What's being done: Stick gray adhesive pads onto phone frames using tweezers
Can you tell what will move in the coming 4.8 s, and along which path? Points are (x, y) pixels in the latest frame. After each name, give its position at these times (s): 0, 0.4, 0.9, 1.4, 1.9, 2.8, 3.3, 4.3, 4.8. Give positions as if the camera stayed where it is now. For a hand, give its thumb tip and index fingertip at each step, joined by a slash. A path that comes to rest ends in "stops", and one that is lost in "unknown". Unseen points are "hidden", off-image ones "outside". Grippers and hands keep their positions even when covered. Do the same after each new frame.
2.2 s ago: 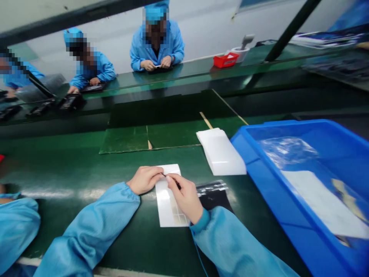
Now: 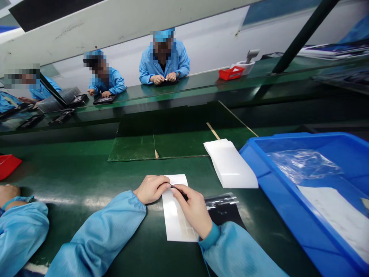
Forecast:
black tweezers: (180, 192) (180, 193) (179, 192) (178, 193) (179, 193) (174, 189) (173, 190) (203, 177) (244, 200)
black tray with phone frame: (165, 82) (165, 82) (165, 82) (165, 82) (165, 82) (165, 82) (173, 123) (138, 185) (142, 238)
left hand: (169, 185)/(169, 186) (170, 185)/(169, 187) (169, 185)/(167, 188) (168, 184)/(168, 186) (168, 184)/(167, 188) (157, 148)/(156, 149) (159, 137)/(158, 134) (121, 157)/(122, 150) (153, 181)/(162, 177)
right hand: (173, 189)/(170, 188) (173, 189)/(171, 188) (174, 188)/(171, 190) (176, 187)/(174, 197) (173, 189)/(171, 191) (173, 189)/(169, 188) (173, 190)/(168, 189) (201, 180)/(197, 168) (253, 219)/(230, 194)

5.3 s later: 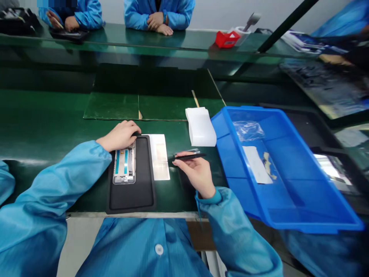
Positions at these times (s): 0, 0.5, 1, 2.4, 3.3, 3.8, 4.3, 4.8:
black tweezers: (188, 157) (182, 144) (180, 144) (183, 145) (183, 149) stops
left hand: (137, 137)/(142, 135) (159, 152)/(161, 143) (161, 152)/(161, 144) (161, 152)/(161, 144) (161, 144)/(161, 146) stops
right hand: (175, 160)/(177, 155) (170, 144)/(172, 142) (170, 145)/(172, 143) (173, 145)/(176, 142) (171, 149)/(175, 147) stops

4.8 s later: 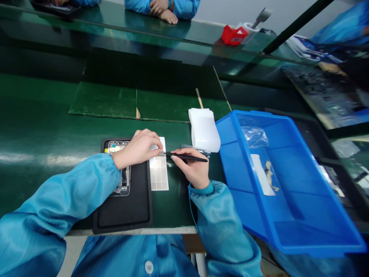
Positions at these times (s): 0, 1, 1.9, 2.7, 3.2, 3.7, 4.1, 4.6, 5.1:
black tweezers: (187, 157) (191, 153) (150, 160) (152, 160) (151, 161) (151, 161) (151, 161) (154, 160) (156, 160)
black tray with phone frame: (123, 187) (124, 182) (141, 188) stops
small gray adhesive pad: (162, 153) (165, 152) (131, 162) stops
left hand: (161, 149)/(161, 152) (104, 150)/(102, 140) (121, 167)/(123, 163) (121, 167)/(123, 164) (121, 167)/(123, 164) (121, 167)/(123, 163) (123, 171)/(127, 164) (124, 172)/(130, 164) (124, 177)/(129, 169)
right hand: (172, 156)/(176, 153) (175, 152)/(181, 150) (134, 162)/(140, 161) (135, 162)/(140, 161) (135, 162)/(140, 162) (135, 162)/(139, 161) (135, 162)/(139, 162) (138, 161)/(141, 161) (140, 159)/(143, 158)

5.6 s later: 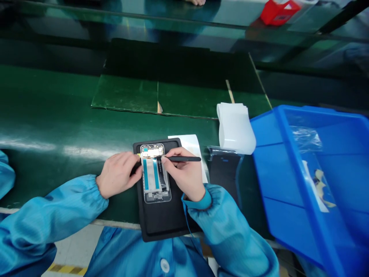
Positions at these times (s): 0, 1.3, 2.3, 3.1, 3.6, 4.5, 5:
black tweezers: (181, 158) (217, 144) (214, 150) (204, 152) (203, 153) stops
black tray with phone frame: (161, 188) outside stops
white sheet of gray adhesive pads: (191, 155) (191, 167) (197, 168) stops
left hand: (141, 165)/(138, 162) (159, 138)/(154, 131) (178, 143)/(180, 133) (184, 142)/(182, 133) (185, 143)/(184, 136) (182, 140)/(183, 141) (181, 138)/(182, 140)
right hand: (162, 158)/(166, 156) (204, 143)/(201, 138) (200, 145)/(198, 144) (195, 148)/(192, 142) (194, 150)/(191, 142) stops

